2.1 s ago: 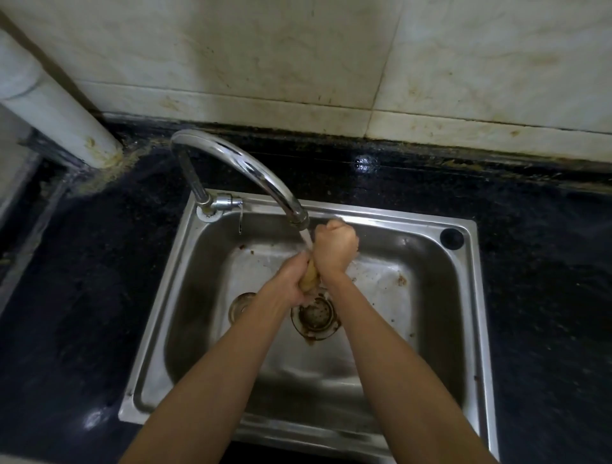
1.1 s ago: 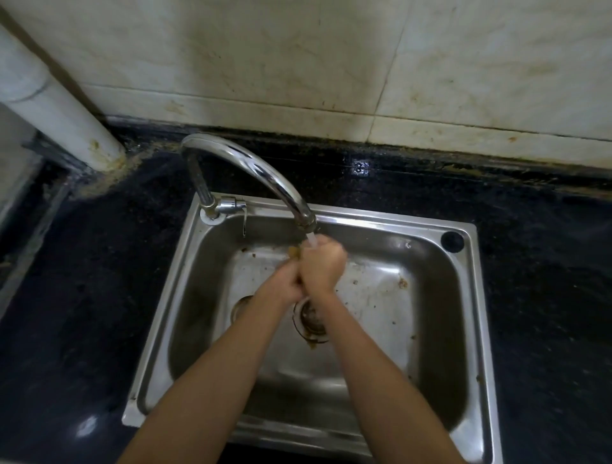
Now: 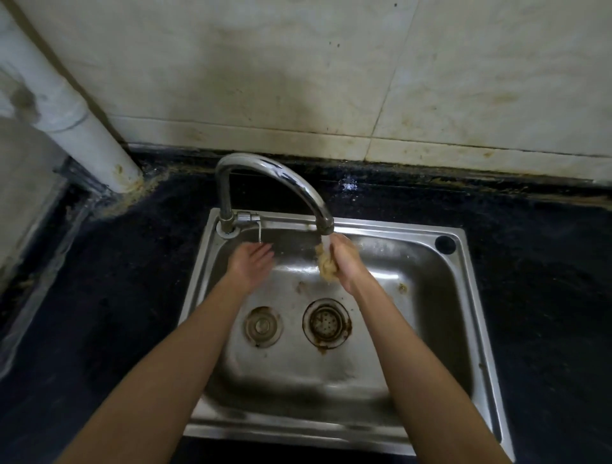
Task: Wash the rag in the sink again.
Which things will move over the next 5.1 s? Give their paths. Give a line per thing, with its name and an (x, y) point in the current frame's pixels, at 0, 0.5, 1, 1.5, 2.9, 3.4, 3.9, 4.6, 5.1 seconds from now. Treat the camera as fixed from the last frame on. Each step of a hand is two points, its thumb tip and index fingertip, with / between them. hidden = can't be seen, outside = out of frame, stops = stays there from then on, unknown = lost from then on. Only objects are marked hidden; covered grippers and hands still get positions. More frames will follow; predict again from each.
yellow rag: (326, 262) (310, 264) (320, 314) (337, 327) (349, 311) (345, 298) (342, 307) (344, 292) (339, 282)
chrome faucet lever: (259, 231) (256, 206) (256, 213) stops
left hand: (256, 245)/(268, 244) (264, 220)/(276, 211) (322, 290)/(332, 299) (346, 294)/(368, 319) (339, 294)/(341, 317) (355, 292)/(364, 298) (348, 318)/(350, 326) (339, 309)/(340, 310) (313, 269)/(338, 281)
right hand: (326, 238)/(321, 245) (319, 244)/(318, 238) (319, 336)/(298, 308) (338, 305)/(325, 300) (339, 290)/(327, 258) (354, 255)/(347, 244) (335, 268)/(330, 276) (351, 261)/(330, 267) (367, 299)/(360, 289)

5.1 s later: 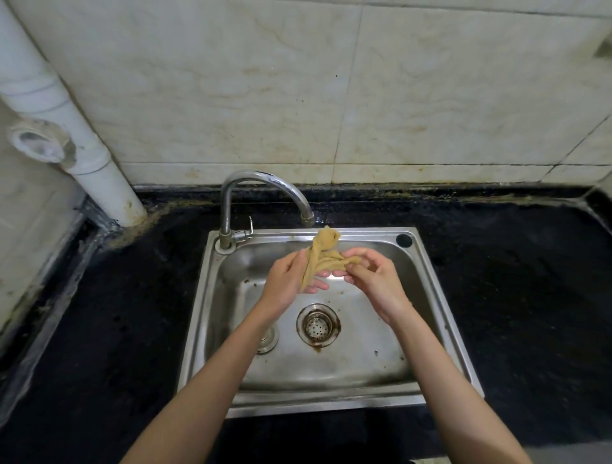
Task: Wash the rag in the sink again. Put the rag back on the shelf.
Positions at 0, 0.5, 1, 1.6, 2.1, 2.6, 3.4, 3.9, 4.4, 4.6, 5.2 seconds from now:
yellow rag: (324, 256) (319, 259) (314, 273) (321, 279) (317, 292) (319, 284) (317, 268) (318, 259) (287, 99) outside outside
left hand: (304, 248)/(323, 255) (320, 256)/(326, 266) (318, 257)/(318, 262) (307, 247)/(298, 241) (306, 278)/(308, 266) (298, 244)/(297, 259) (307, 280)/(310, 246) (296, 260)/(306, 250) (259, 84)/(266, 87) outside outside
right hand: (346, 268)/(340, 258) (327, 267)/(316, 262) (337, 248)/(326, 256) (349, 255)/(346, 243) (332, 285)/(332, 276) (342, 256)/(335, 265) (323, 285)/(324, 259) (329, 269)/(335, 259) (319, 102)/(310, 93) outside outside

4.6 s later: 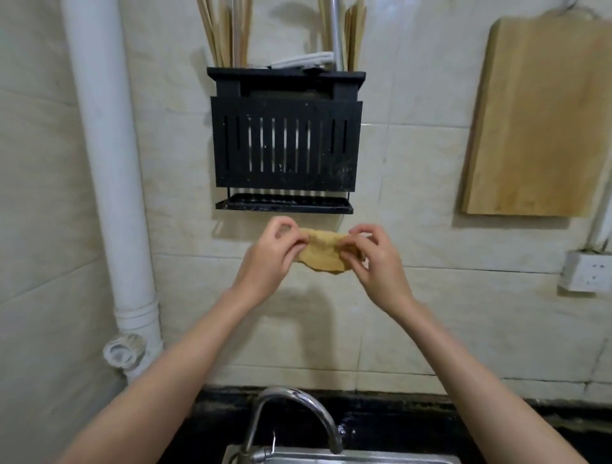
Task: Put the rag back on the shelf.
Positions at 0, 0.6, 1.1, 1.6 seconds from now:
yellow rag: (324, 251) (329, 204) (324, 205) (323, 205)
left hand: (303, 245)/(302, 242) (305, 213)/(307, 204) (298, 234)/(307, 208) (294, 237)/(302, 202)
right hand: (348, 254)/(342, 248) (346, 204)/(341, 203) (350, 214)/(341, 214) (348, 220)/(340, 214)

